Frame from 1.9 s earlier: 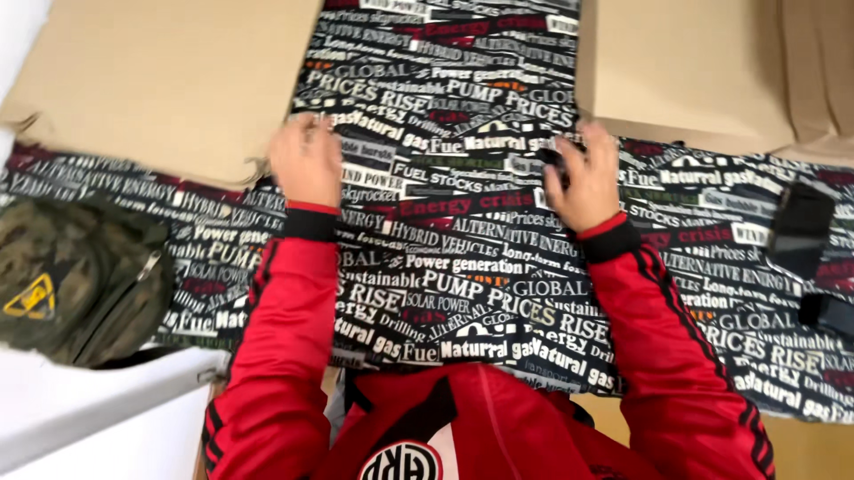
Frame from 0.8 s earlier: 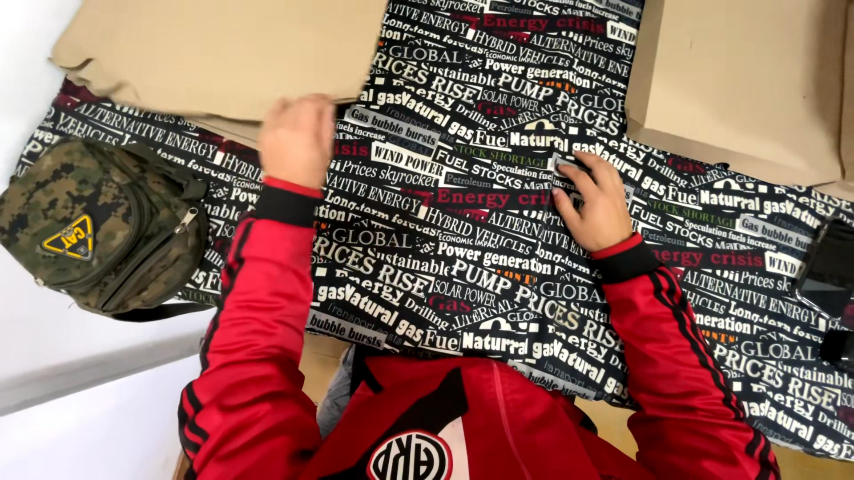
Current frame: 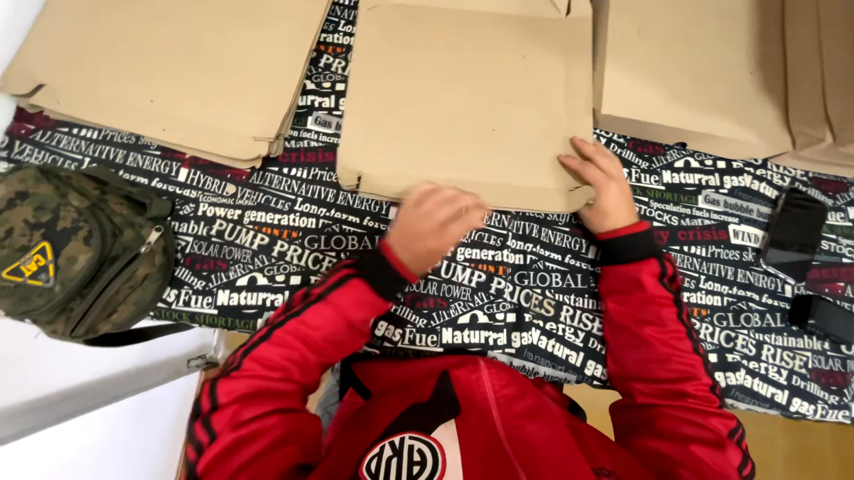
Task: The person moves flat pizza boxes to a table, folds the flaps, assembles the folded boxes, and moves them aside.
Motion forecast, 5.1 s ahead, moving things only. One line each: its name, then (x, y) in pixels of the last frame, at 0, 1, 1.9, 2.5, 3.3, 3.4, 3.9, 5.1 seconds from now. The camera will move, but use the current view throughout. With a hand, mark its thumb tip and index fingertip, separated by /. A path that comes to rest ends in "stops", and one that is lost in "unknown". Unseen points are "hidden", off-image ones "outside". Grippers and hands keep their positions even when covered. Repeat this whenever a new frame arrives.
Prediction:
left hand: (479, 221)/(485, 212) (346, 176)/(349, 164) (353, 162)/(350, 148) (377, 158)/(361, 151) (338, 170)/(342, 168) (339, 169)/(342, 169) (371, 162)/(369, 161) (390, 177)/(383, 172)
right hand: (570, 177)/(563, 154) (489, 196)/(489, 186) (487, 162)/(499, 164) (486, 162)/(497, 164) (455, 175)/(463, 172) (454, 169)/(465, 166) (455, 162)/(467, 162) (771, 265)/(831, 260)

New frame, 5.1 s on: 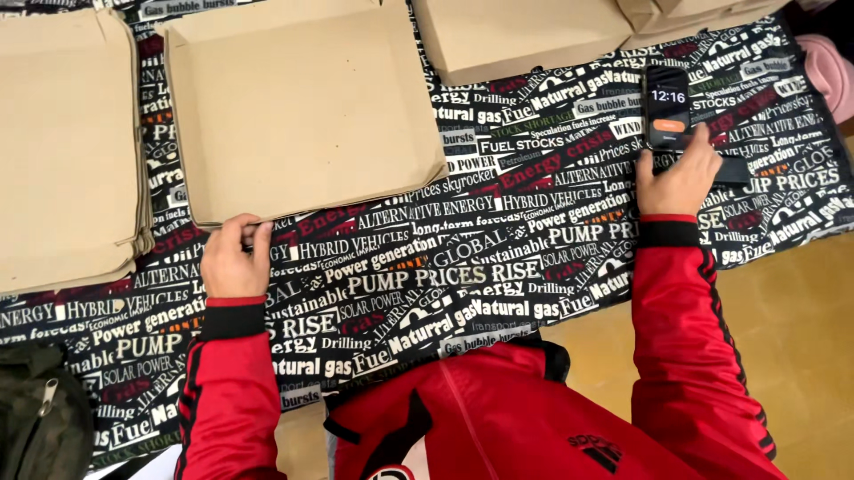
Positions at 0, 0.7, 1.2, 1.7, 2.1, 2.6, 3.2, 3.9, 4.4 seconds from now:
brown cardboard pizza box: (302, 109) (302, 112) (293, 157) (298, 192) (288, 141) (280, 134) (292, 130) (283, 135) (280, 139)
left hand: (266, 224)/(257, 222) (308, 218)/(298, 201) (300, 260)/(284, 258) (222, 258)/(220, 280) (206, 246)/(207, 233) (222, 270)/(224, 255) (231, 273)/(233, 270) (232, 262)/(230, 263) (240, 254)/(240, 254)
right hand: (648, 151)/(691, 126) (636, 157)/(668, 130) (523, 194)/(530, 170) (422, 223)/(414, 206) (362, 209)/(361, 191) (337, 208)/(334, 188) (325, 211)/(332, 213) (300, 223)/(310, 222) (288, 226)/(298, 226)

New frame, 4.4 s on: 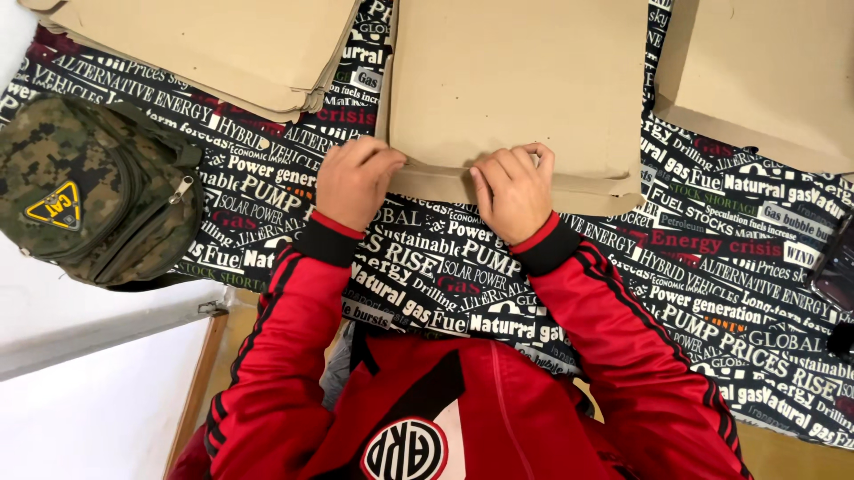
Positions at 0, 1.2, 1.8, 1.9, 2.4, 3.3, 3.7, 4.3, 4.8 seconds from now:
brown cardboard pizza box: (515, 80) (519, 71) (523, 69) (519, 74) (496, 121) (502, 70) (502, 78) stops
left hand: (403, 162)/(403, 162) (394, 161)/(389, 162) (413, 168)/(413, 152) (445, 183)/(449, 153) (391, 175)/(380, 173) (430, 197)/(431, 186) (422, 198)/(434, 183) (408, 212)/(408, 210) (434, 199)/(432, 197)
right hand: (470, 164)/(475, 169) (468, 163)/(484, 165) (469, 166)/(486, 173) (468, 179)/(485, 186) (627, 191)/(616, 163) (503, 171)/(504, 154) (506, 174)/(503, 161) (495, 161)/(511, 160) (493, 162)/(508, 162)

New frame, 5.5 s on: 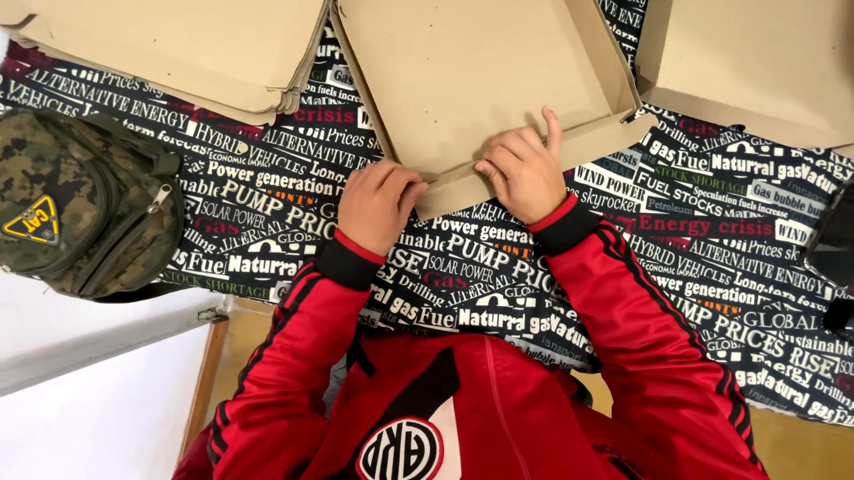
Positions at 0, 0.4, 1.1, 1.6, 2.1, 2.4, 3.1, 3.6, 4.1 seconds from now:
brown cardboard pizza box: (476, 73) (475, 70) (470, 63) (477, 63) (488, 77) (468, 75) (492, 58) stops
left hand: (425, 185)/(416, 185) (393, 208)/(400, 202) (409, 194)/(405, 193) (415, 181)/(408, 187) (409, 197)/(398, 189) (366, 162)/(356, 155) (412, 188)/(416, 171) (417, 186)/(414, 184) (432, 175)/(428, 175)
right hand: (469, 161)/(485, 155) (459, 205)/(466, 188) (451, 169)/(462, 163) (445, 172)/(458, 166) (456, 198)/(468, 197) (609, 154)/(587, 125) (462, 164)/(466, 139) (456, 164)/(453, 136) (458, 165)/(452, 139)

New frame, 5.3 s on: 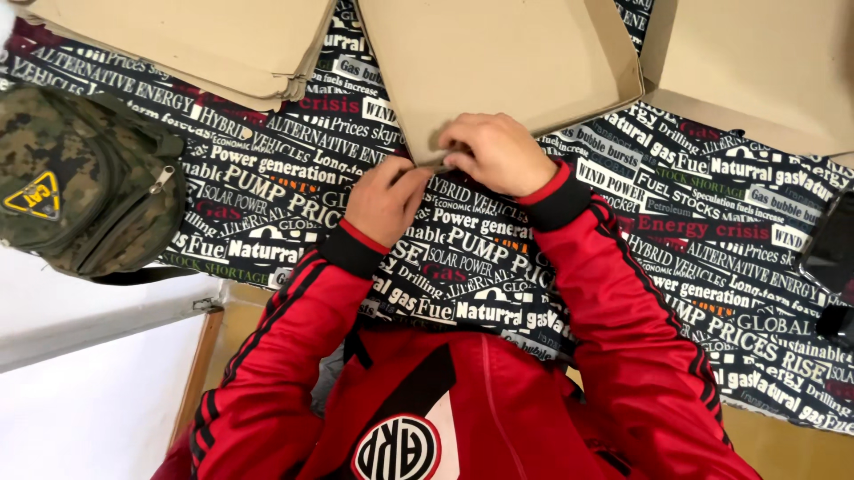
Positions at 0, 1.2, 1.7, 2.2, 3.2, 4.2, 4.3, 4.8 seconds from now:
brown cardboard pizza box: (496, 51) (463, 61) (489, 41) (500, 40) (497, 46) (486, 48) (483, 47) (475, 51)
left hand: (426, 178)/(430, 173) (428, 175)/(412, 134) (427, 177)/(412, 139) stops
right hand: (454, 153)/(454, 147) (533, 52)/(535, 52) unknown

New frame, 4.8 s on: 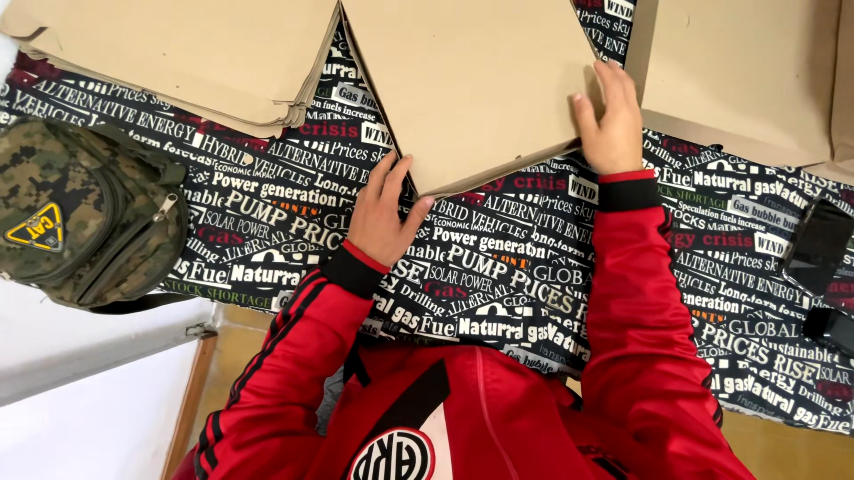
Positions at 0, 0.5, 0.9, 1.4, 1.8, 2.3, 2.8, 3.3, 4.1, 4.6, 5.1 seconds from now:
brown cardboard pizza box: (470, 72) (455, 106) (477, 115) (526, 107) (753, 90) (701, 111) (679, 114) (727, 65) (779, 27) (756, 30) (756, 30)
left hand: (428, 197)/(408, 159) (351, 170)/(330, 147) (334, 169)/(324, 150) (382, 180)/(388, 151) (386, 188)/(396, 170) (395, 191)/(406, 185) (510, 162)/(500, 94) (588, 126)/(568, 94) (622, 103)/(621, 89) (355, 89)/(348, 95) (265, 116)/(249, 109)
right hand: (587, 91)/(598, 65) (542, 164)/(557, 142) (539, 205)/(559, 163) (531, 214)/(551, 173) (777, 164)/(803, 152) (836, 199)/(791, 180) (711, 215)/(732, 213) (738, 198)/(801, 170) (767, 148)/(818, 134) (706, 155)/(715, 142) (710, 160)/(713, 148)

